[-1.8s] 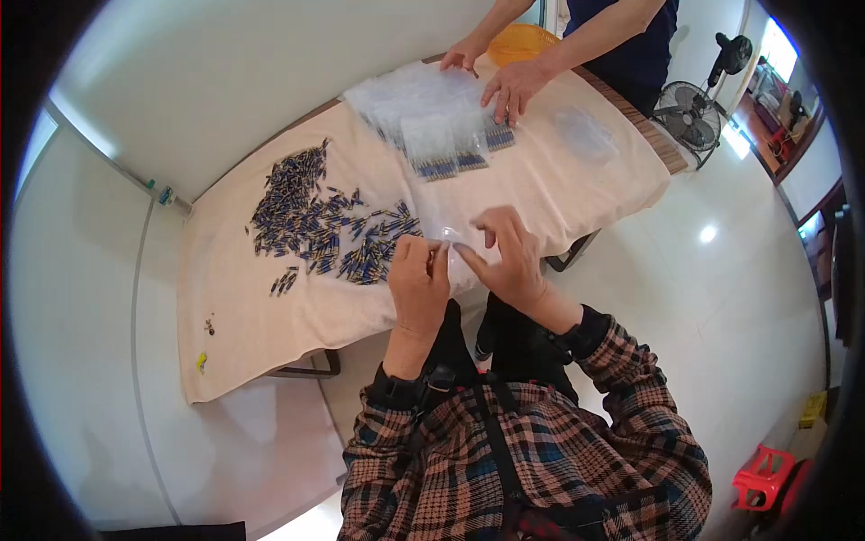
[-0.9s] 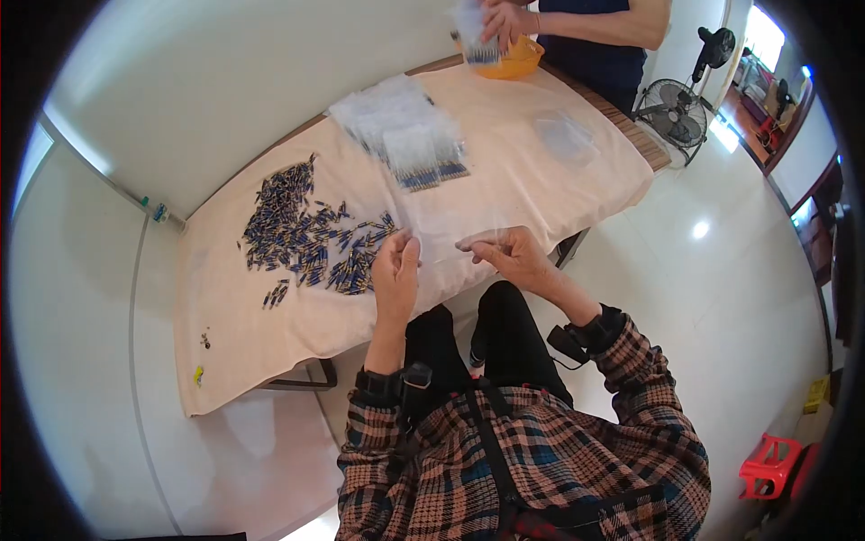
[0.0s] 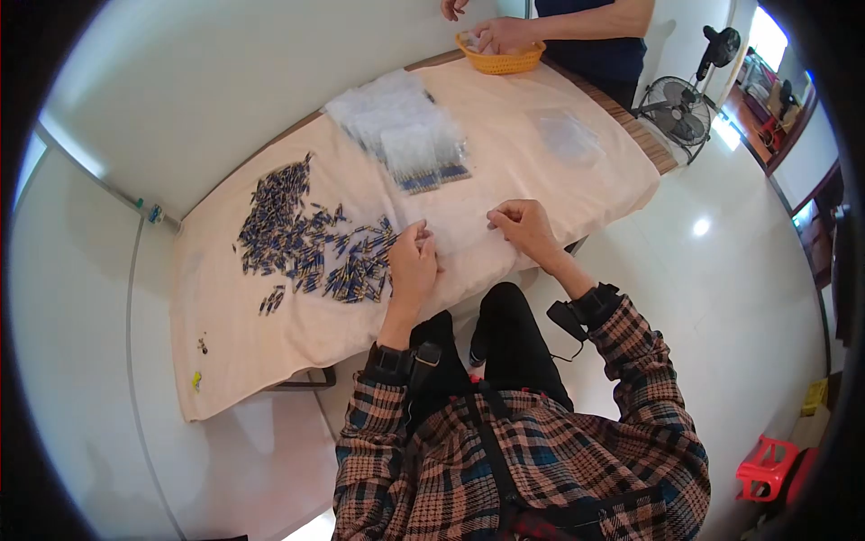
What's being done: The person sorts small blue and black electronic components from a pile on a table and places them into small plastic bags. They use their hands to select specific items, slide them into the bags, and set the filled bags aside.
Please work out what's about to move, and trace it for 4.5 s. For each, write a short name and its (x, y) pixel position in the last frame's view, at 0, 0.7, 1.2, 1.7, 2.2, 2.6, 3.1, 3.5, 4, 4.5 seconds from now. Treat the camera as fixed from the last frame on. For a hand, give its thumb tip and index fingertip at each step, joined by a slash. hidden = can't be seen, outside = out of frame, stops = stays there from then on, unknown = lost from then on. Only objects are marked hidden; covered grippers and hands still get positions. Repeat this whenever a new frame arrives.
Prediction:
pile of blue and black components: (311, 239) (311, 239) (296, 246) (291, 240) (281, 239) (275, 243) (274, 238) (269, 235) (282, 233) (286, 236)
left hand: (429, 236)/(429, 230) (378, 304)/(386, 293) (382, 324)/(377, 317) (391, 331)/(385, 326) (394, 333)/(388, 329) (390, 334)/(386, 328) (389, 334)/(386, 328) (287, 274)/(282, 260) (279, 256)/(263, 246) (333, 271)/(320, 249)
right hand: (491, 216)/(492, 223) (404, 282)/(400, 278) (363, 293)/(341, 278) (314, 273)/(283, 269) (350, 276)/(312, 264) (327, 265)/(300, 223) (309, 259)/(281, 226) (315, 276)/(284, 257) (278, 231)/(267, 213) (351, 280)/(322, 255)

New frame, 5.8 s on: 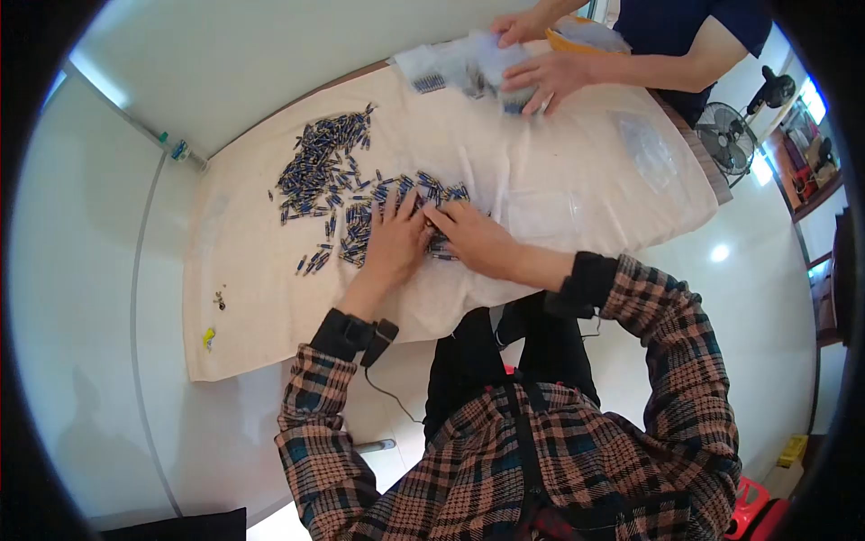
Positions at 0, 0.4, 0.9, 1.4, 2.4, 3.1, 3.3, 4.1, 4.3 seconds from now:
small bunch of blue and black components: hidden hidden hidden (451, 200) (435, 209) (452, 204) (449, 207) (516, 217) (510, 232)
left hand: (429, 234)/(429, 200) (410, 215)/(406, 189) (417, 235)/(418, 210) (410, 222)/(411, 199) (430, 207)/(430, 211) (449, 210)/(452, 214) (452, 214)/(451, 215) (469, 241)/(471, 227) (459, 230)/(455, 220)
right hand: (445, 252)/(430, 213) (440, 214)/(444, 186) (464, 227)/(453, 199) (448, 204)/(443, 197) (442, 213)/(441, 201) (453, 207)/(452, 213) (452, 207)/(450, 213) (522, 204)/(516, 206) (515, 216)/(508, 220)

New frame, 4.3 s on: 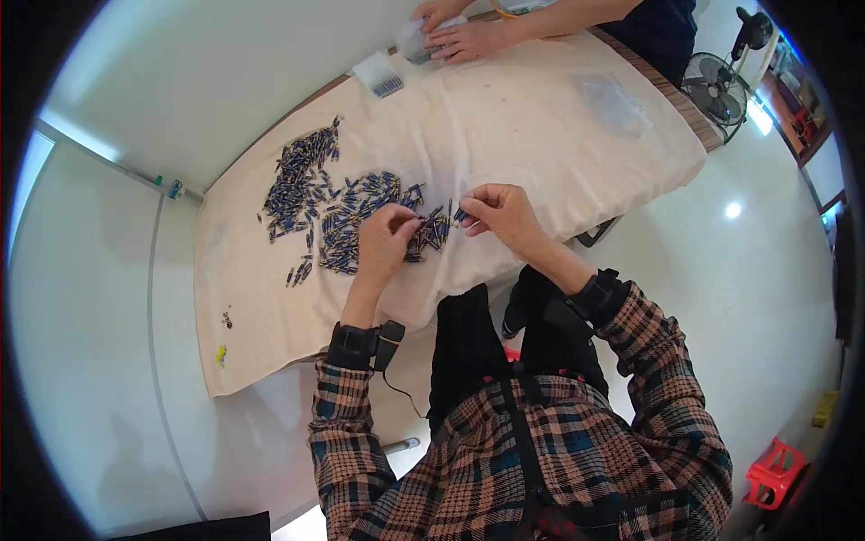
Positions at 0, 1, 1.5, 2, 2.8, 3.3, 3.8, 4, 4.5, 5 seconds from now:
small clear plastic bag: (504, 193) (504, 193) (527, 190) (527, 187) (524, 191) (522, 192) (524, 193) (524, 192) (520, 191) (514, 183)
small bunch of blue and black components: (462, 216) (507, 244) (574, 192) (560, 179) (534, 183) (529, 187) (534, 190) (534, 189) (529, 187) (520, 177)
left hand: (417, 223)/(413, 214) (506, 228)/(496, 220) (512, 214)/(501, 169) (529, 216)/(512, 164) (527, 217)/(523, 166) (532, 217)/(529, 195) (527, 213)/(530, 208) stops
right hand: (463, 200)/(460, 204) (514, 232)/(508, 231) (589, 183)/(583, 184) (574, 170)/(569, 173) (546, 175)/(545, 178) (544, 183)/(542, 184) (566, 185)/(559, 173) (564, 184)/(563, 178) (550, 193)/(552, 183) (541, 177)/(546, 171)

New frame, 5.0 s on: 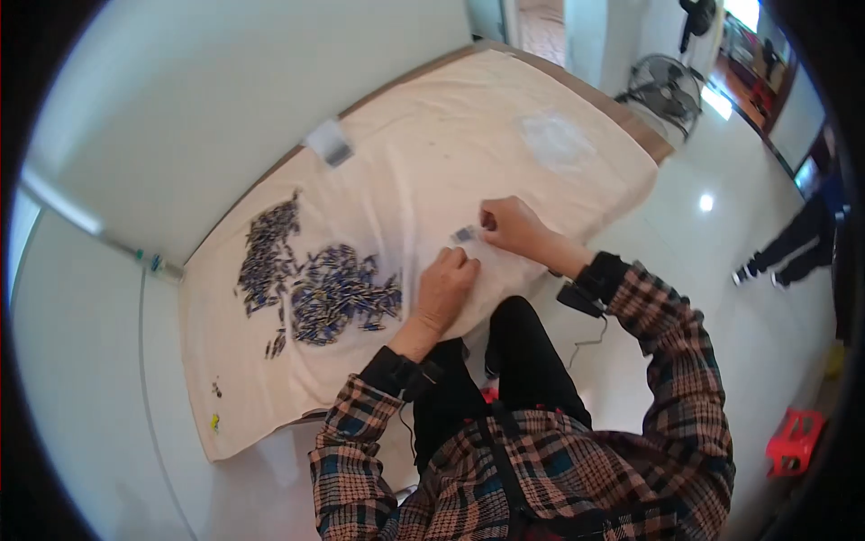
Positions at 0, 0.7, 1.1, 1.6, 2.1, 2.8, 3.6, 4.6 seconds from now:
small bunch of blue and black components: hidden hidden hidden hidden (338, 289) (339, 292) (342, 292) (338, 308)
left hand: (467, 273)/(471, 268) (380, 322)/(379, 305) (335, 313)/(315, 288) (328, 300)/(317, 287) (336, 308)/(331, 298) (331, 294)/(333, 289) (318, 304)/(320, 309) (332, 309)/(335, 313)
right hand: (484, 232)/(488, 225) (424, 268)/(412, 255) (343, 300)/(317, 274) (343, 293)/(333, 277) (342, 291)/(344, 294) (346, 301)/(351, 300) (348, 298)/(341, 299) (340, 309)/(349, 311)

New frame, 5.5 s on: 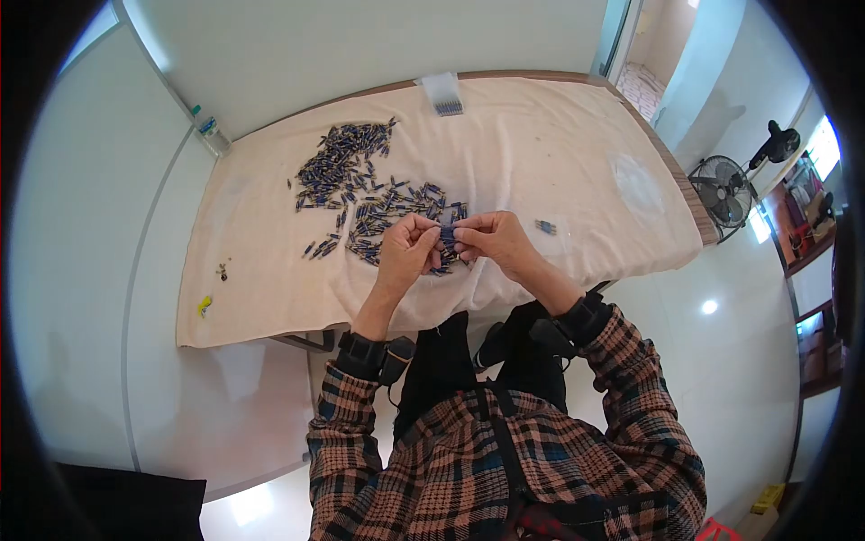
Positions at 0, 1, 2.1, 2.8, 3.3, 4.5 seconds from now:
small bunch of blue and black components: (447, 235) (538, 280) (578, 234) (557, 242) (551, 243) (549, 229)
left hand: (437, 227)/(437, 230) (538, 284)/(536, 274) (551, 258)/(547, 216) stops
right hand: (457, 234)/(453, 234) (556, 281)/(550, 277) (592, 231)/(589, 232) (570, 239)/(570, 239) (570, 242)/(569, 235) (565, 234)/(572, 227)

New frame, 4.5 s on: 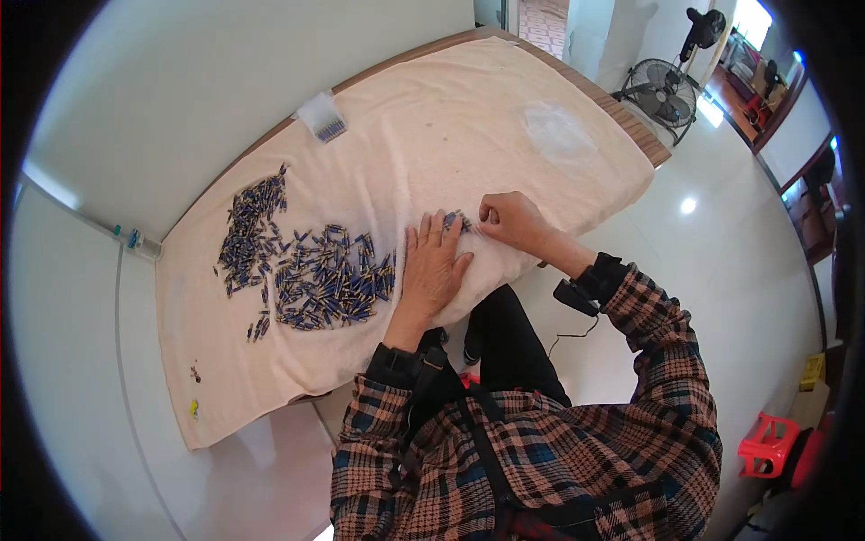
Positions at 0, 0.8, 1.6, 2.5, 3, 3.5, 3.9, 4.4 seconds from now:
small bunch of blue and black components: hidden hidden (351, 265) (371, 253) stops
left hand: (467, 256)/(457, 218) (344, 297)/(322, 270) (338, 275)/(334, 269) (368, 255)/(367, 250) (354, 264)/(356, 266) (379, 272)/(381, 265) (381, 262)/(384, 262) (366, 262)/(366, 257)
right hand: (482, 225)/(487, 214) (363, 298)/(340, 267) (361, 278)/(356, 267) (371, 265)/(367, 267) (368, 256)/(360, 261) (372, 250)/(361, 256) (375, 253)/(367, 254) (376, 258)/(369, 255)

